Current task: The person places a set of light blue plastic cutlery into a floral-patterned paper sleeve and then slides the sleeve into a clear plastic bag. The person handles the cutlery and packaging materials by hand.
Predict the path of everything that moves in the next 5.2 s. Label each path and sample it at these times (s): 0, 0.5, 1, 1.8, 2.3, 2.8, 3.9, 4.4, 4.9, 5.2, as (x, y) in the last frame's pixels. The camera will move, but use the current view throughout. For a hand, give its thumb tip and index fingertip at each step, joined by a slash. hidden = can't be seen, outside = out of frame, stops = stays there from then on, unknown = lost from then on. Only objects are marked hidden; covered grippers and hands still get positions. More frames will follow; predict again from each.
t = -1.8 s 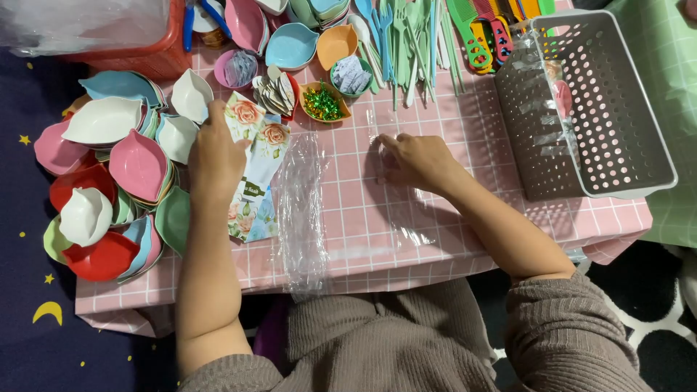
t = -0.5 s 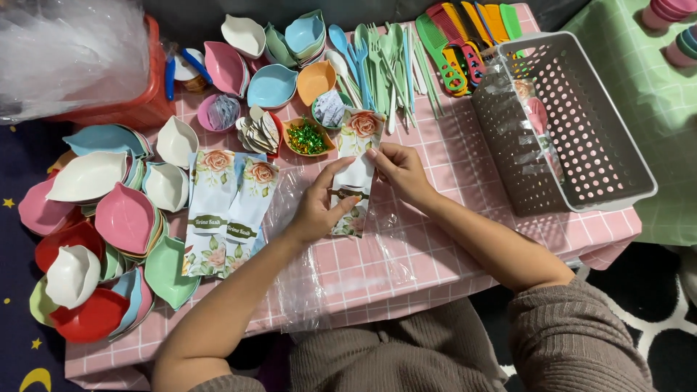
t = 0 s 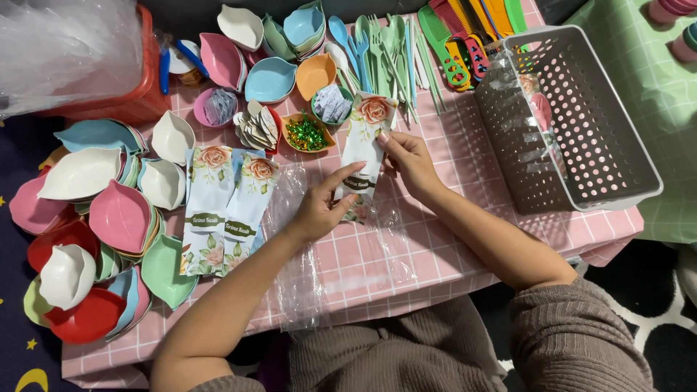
floral paper sleeve: (363, 157) (359, 138) (363, 139) (333, 130) (353, 150) (350, 170) (355, 181) (354, 187) (353, 190) (352, 198)
left hand: (356, 196)/(363, 163) (350, 191)/(349, 161) (354, 188)/(346, 158) (339, 174)/(335, 168) (343, 176)/(342, 178) (344, 173)/(342, 178) (342, 175)/(338, 195) (337, 177)/(317, 153) (344, 185)/(332, 150) (337, 174)/(329, 146)
right hand: (380, 134)/(381, 155) (358, 159)/(365, 167) (365, 150)/(372, 161) (351, 178)/(364, 183) (364, 159)/(372, 173) (358, 168)/(366, 180) (360, 162)/(366, 178) (355, 167)/(362, 139) (357, 174)/(355, 147) (350, 182)/(345, 154)

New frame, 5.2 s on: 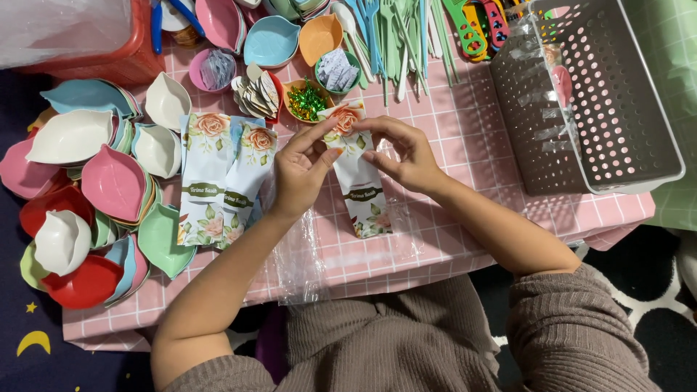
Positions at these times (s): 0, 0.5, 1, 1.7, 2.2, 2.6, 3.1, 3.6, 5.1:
floral paper sleeve: (357, 172) (359, 180) (355, 187) (356, 189) (357, 163) (351, 151) (353, 138) (346, 125) (350, 136)
left hand: (342, 146)/(335, 115) (346, 152)/(342, 118) (324, 136)/(328, 116) (354, 155)/(345, 126) (350, 155)/(347, 132) (340, 144)/(333, 151) (364, 165)/(354, 152) (343, 150)/(336, 154) (337, 141)/(337, 151)
right hand: (356, 155)/(352, 124) (356, 153)/(352, 125) (351, 162)/(347, 123) (352, 159)/(352, 120) (367, 134)/(379, 91) (360, 142)/(367, 148) (366, 132)/(370, 142) (362, 142)/(366, 139) (355, 151)/(350, 157)

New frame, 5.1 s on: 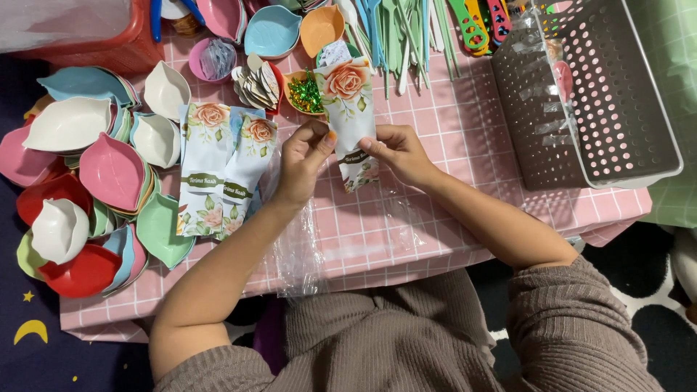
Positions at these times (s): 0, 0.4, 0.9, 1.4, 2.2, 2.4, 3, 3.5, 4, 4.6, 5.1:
floral paper sleeve: (352, 126) (351, 107) (342, 102) (347, 92) (354, 113) (344, 121) (346, 128) (350, 124) (351, 124) (352, 134) (352, 128)
left hand: (339, 130)/(339, 141) (345, 139)/(339, 130) (349, 141)/(340, 134) (356, 144)/(346, 138) (348, 138)/(348, 138) (346, 140)/(344, 148) (345, 142)/(341, 144) (351, 150)/(343, 148) (349, 149)/(344, 147) (343, 145)/(340, 157) (353, 145)/(347, 143)
right hand: (356, 142)/(352, 148) (362, 132)/(361, 132) (356, 146)/(359, 122) (363, 137)/(365, 112) (368, 130)/(365, 125) (352, 144)/(351, 141) (355, 150)/(360, 143) (358, 144)/(363, 145) (358, 142)/(365, 141) (356, 140)/(360, 141) (355, 138)/(354, 131)

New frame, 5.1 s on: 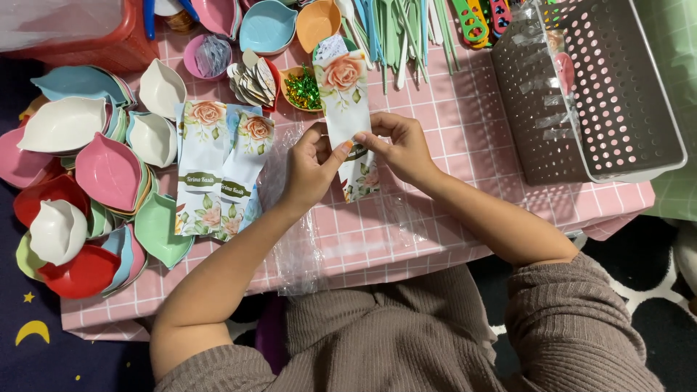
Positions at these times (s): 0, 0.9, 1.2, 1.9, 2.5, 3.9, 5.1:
left hand: (350, 142)/(344, 141) (333, 133)/(333, 138) (332, 133)/(335, 127) (330, 132)/(327, 114) (333, 133)/(333, 118) (333, 134)/(335, 122) (334, 135)/(336, 123)
right hand: (352, 136)/(351, 128) (392, 79)/(387, 73) (387, 30)/(387, 18) (373, 34)/(383, 26) (378, 46)/(388, 30) (390, 37)/(394, 45) (388, 21)/(382, 24)

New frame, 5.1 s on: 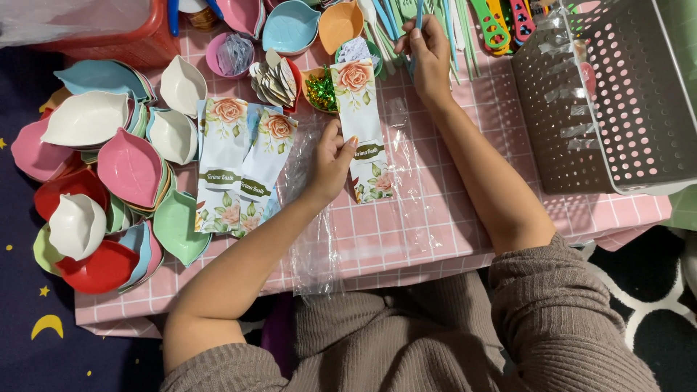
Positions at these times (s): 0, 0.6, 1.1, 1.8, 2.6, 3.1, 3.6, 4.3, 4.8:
floral paper sleeve: (362, 131) (362, 128) (360, 128) (361, 118) (355, 114) (347, 107) (346, 94) stops
light blue plastic fork: (417, 33) (376, 58) (365, 75) (366, 75) (361, 103) (359, 103) (362, 91) (356, 109) (353, 108)
left hand: (356, 139)/(358, 127) (353, 136)/(331, 97) (351, 136)/(333, 96) (368, 161)/(356, 107) (359, 153)/(349, 104) (351, 139)/(335, 94) (347, 131)/(307, 86) (361, 139)/(349, 108) (355, 142)/(327, 101)
right hand: (414, 28)/(408, 30) (374, 61)/(378, 49) (358, 77)/(373, 14) (363, 80)/(370, 22) (360, 98)/(354, 52) (358, 99)/(355, 53) (361, 87)/(369, 37) (353, 104)/(351, 59) (379, 63)/(371, 39)

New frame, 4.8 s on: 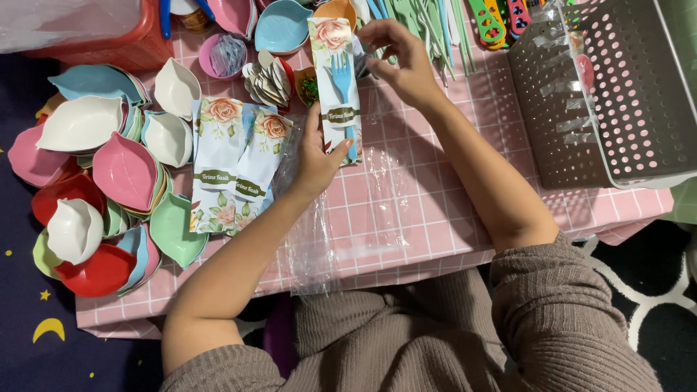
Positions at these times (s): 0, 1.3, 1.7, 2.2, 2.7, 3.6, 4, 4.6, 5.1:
light blue plastic spoon: hidden hidden hidden outside (328, 18) (331, 56) (335, 64) (336, 89) (335, 91)
right hand: (370, 61)/(361, 37) outside (382, 4)/outside outside (328, 46)/outside (327, 41)/outside (326, 46)/(327, 11) (322, 48)/(324, 36) (323, 54)/(325, 40)

